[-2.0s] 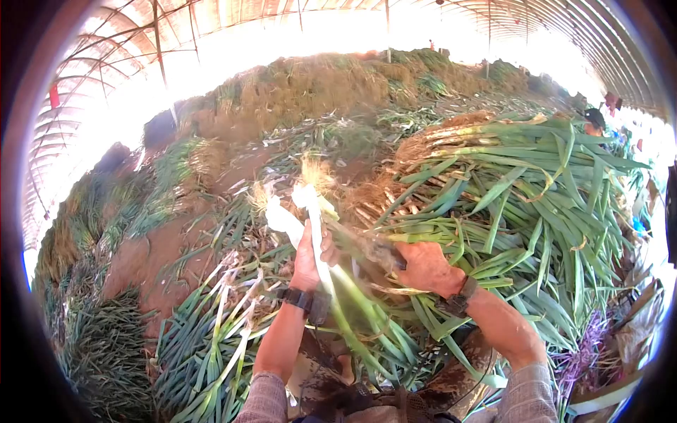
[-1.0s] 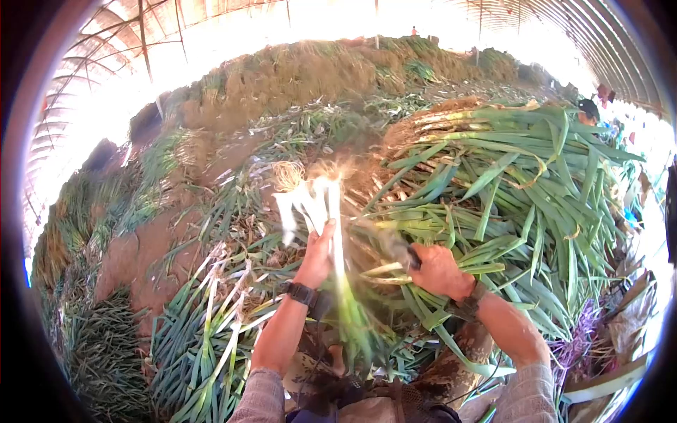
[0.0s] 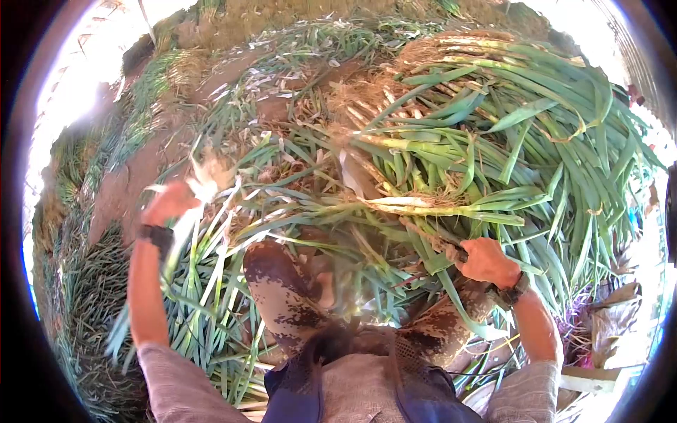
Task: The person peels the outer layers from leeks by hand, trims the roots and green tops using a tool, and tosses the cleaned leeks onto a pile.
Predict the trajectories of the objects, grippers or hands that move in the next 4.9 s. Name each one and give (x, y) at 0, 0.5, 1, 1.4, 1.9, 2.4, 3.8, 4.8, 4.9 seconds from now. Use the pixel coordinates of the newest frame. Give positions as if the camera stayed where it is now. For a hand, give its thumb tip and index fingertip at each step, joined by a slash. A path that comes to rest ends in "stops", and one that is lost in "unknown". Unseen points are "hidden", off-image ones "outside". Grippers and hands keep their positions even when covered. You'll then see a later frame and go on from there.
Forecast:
long knife with dark handle: (436, 242) (487, 252) (478, 244) (501, 229) (418, 246) (426, 229) (422, 185) (446, 244) (450, 251)
small bunch of leeks: (193, 249) (210, 277) (210, 277) (210, 277) (210, 277) (210, 277) (210, 277) hidden hidden
slender leek: (428, 210) (442, 208) (393, 170) (303, 171) (372, 182) (390, 177) (379, 190) (210, 253) (201, 256)
leek with curved white stalk: (354, 206) (354, 206) (322, 169) (249, 134) (302, 171) (355, 207) stops
left hand: (197, 195)/(189, 188) (395, 201)/(402, 209) (343, 144)/(355, 147) (234, 107)/(246, 112) (356, 130)/(370, 140) (378, 140)/(388, 138) (363, 138)/(379, 154) (315, 193)/(317, 184) (337, 203)/(342, 192)
right hand: (457, 258)/(467, 252) (500, 272)/(512, 277) (496, 288)/(503, 274) (512, 274)/(521, 263) (430, 266)/(440, 255) (433, 251)/(443, 245) (439, 200)/(449, 188) (463, 261)/(472, 257) (464, 266)/(474, 261)

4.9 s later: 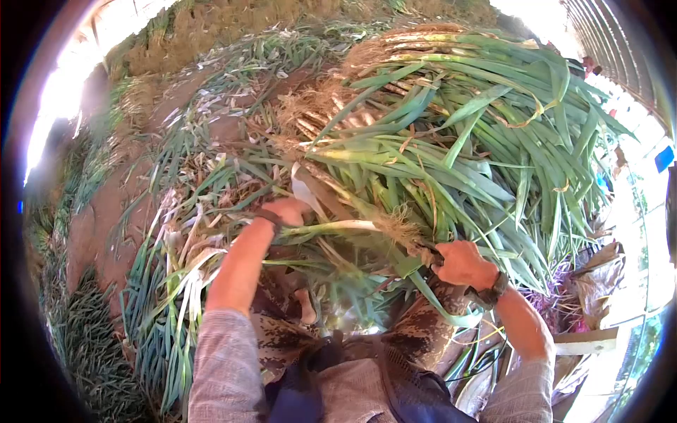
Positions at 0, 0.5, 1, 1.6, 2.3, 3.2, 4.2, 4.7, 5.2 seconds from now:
long knife with dark handle: (419, 252) (429, 253) (377, 223) (378, 240) (363, 200) (391, 220) (388, 213) (387, 234) (396, 182)
leek with curved white stalk: (307, 229) (313, 189) (242, 150) (250, 211) (247, 158) (498, 163) (492, 151) (451, 158) (497, 154)
left hand: (298, 220)/(302, 208) (308, 218)/(310, 205) (265, 127)/(274, 130) (288, 149)/(299, 149) (304, 157)/(309, 149) (339, 172)/(342, 165) (338, 151)/(346, 150) (323, 143)/(330, 143) (339, 146)/(346, 145)
right hand: (436, 264)/(444, 257) (443, 272)/(450, 260) (404, 249)/(411, 237) (400, 258)/(410, 245) (384, 218)/(392, 206) (413, 241)/(419, 233) (409, 231)/(414, 222) (412, 248)/(413, 236) (407, 218)/(414, 208)

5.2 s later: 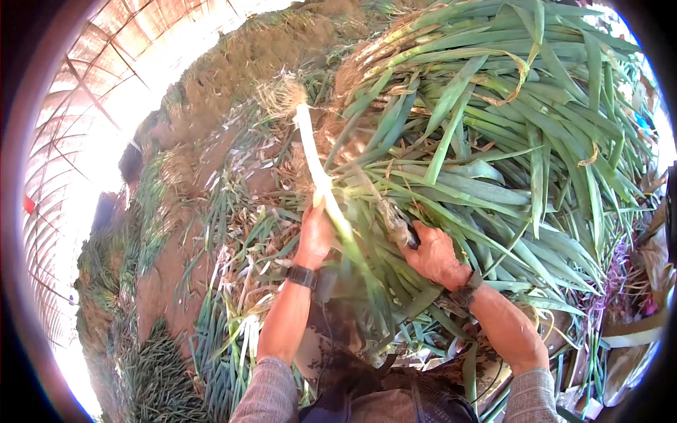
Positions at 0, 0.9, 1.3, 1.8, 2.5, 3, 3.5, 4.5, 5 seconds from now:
long knife with dark handle: (387, 211) (383, 224) (384, 252) (377, 237) (381, 228) (379, 229) (383, 231) (397, 260) (403, 260)
leek with curved white stalk: (334, 209) (348, 219) (327, 222) (334, 216) (340, 208) (330, 202) (333, 215) (239, 310) (241, 329)
left hand: (319, 193)/(330, 188) (341, 212)/(347, 205) (321, 196)/(320, 200) (323, 199)/(323, 191) (299, 191)/(332, 201) (304, 193)/(310, 187) (306, 193)/(330, 206) (224, 251)/(215, 248) (346, 220)/(340, 215)
right hand: (406, 247)/(414, 234) (406, 249)/(412, 238) (407, 264)/(415, 252) (400, 258)/(406, 243) (387, 239)/(393, 224) (386, 247)/(393, 233) (387, 241)/(396, 229) (409, 268)/(426, 263) (411, 267)/(426, 260)

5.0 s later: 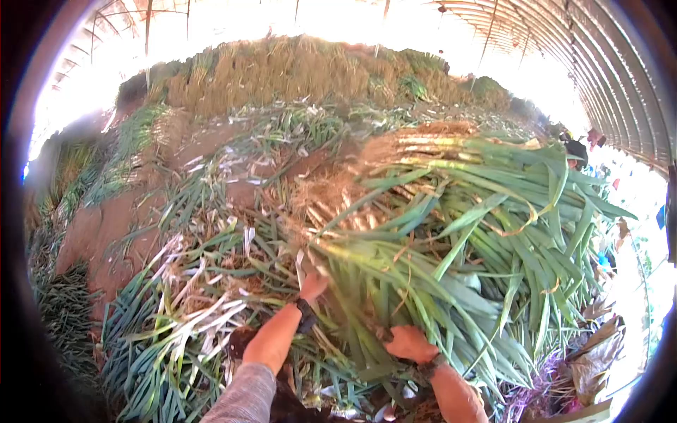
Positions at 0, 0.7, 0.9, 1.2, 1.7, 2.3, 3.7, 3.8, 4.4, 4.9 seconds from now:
long knife with dark handle: (377, 329) (374, 317) (375, 311) (377, 313) (385, 303) (373, 318) (446, 229) (456, 221) (506, 167) (521, 142)
leek with long straight stalk: (341, 286) (335, 272) (332, 261) (336, 263) (333, 290) (309, 273) (382, 204) (396, 172) (430, 118) (420, 118)
left hand: (328, 275)/(321, 267) (326, 254)/(319, 252) (325, 245)/(321, 236) (315, 227)/(326, 226) (323, 227)/(343, 245) (306, 247)/(313, 257) (395, 179)/(381, 197) (408, 148)/(393, 167) (415, 89)/(424, 109) (421, 97)/(417, 119)
right hand: (384, 336)/(395, 334) (380, 332)/(387, 325) (378, 328)/(386, 319) (384, 321)/(391, 312) (385, 313)/(393, 302) (377, 327)/(383, 316) (471, 271)/(463, 244) (487, 258)/(469, 236) (534, 185)/(523, 195) (545, 152)/(541, 169)

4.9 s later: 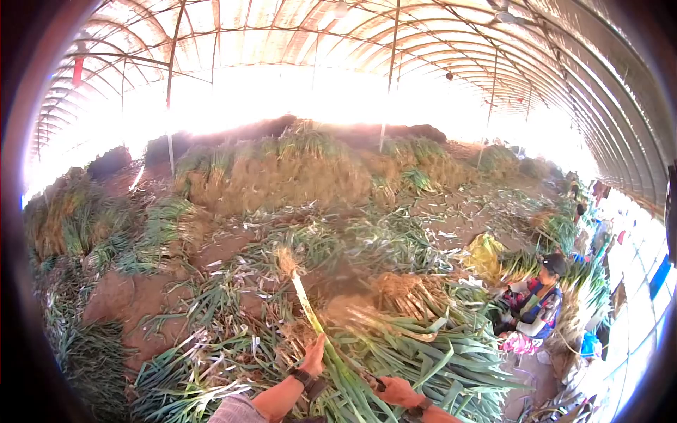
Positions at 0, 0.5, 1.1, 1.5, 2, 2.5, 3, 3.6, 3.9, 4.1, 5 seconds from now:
long knife with dark handle: (362, 373) (362, 380) (367, 373) (376, 371) (349, 372) (369, 383) (385, 368) (381, 354) (384, 342) (383, 342) (382, 360)
leek with long straight stalk: (323, 341) (326, 344) (340, 352) (354, 363) (338, 369) (353, 367) (359, 349) (363, 354) (365, 356) (365, 357) (359, 358)
left hand: (322, 332)/(327, 334) (327, 338)/(329, 341) (334, 346)/(346, 352) (352, 356)/(361, 360) (336, 365)/(331, 362) (348, 336)/(353, 338) (356, 326)/(360, 325) (364, 335)/(363, 332) (366, 339)/(365, 335) (366, 339)/(365, 335) (351, 342)/(352, 332)
right hand: (371, 383)/(378, 384) (373, 391)/(379, 389) (373, 383)/(377, 379) (377, 385)/(382, 382) (344, 388)/(347, 389) (370, 396)/(373, 396) (388, 372)/(396, 372) (386, 359)/(392, 357) (386, 344)/(391, 343) (386, 345)/(391, 344) (383, 366)/(391, 367)

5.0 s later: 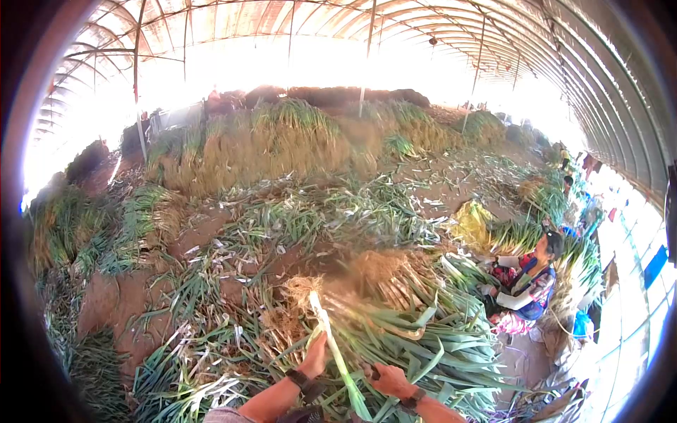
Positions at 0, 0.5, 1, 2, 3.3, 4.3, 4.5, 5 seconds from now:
long knife with dark handle: (364, 365) (368, 369) (367, 346) (337, 359) (377, 353) (344, 393) (336, 385) (320, 373)
leek with long straight stalk: (338, 360) (341, 361) (342, 350) (252, 340) hidden hidden hidden hidden
leek with muddy brown stalk: hidden hidden hidden hidden (345, 338) (322, 379) (319, 378) (309, 379)
left hand: (328, 342)/(329, 329) (331, 334)/(333, 332) (339, 337)/(339, 333) (235, 307)/(241, 318) (345, 329)/(344, 332) (320, 378)/(330, 382) (318, 380)/(326, 383) (309, 381)/(314, 385)
right hand: (364, 372)/(374, 371) (369, 375)/(376, 372) (368, 356)/(374, 351) (346, 379)/(348, 374) (383, 371)/(388, 367) (353, 404)/(359, 399) (344, 396)/(350, 392) (325, 381)/(331, 379)

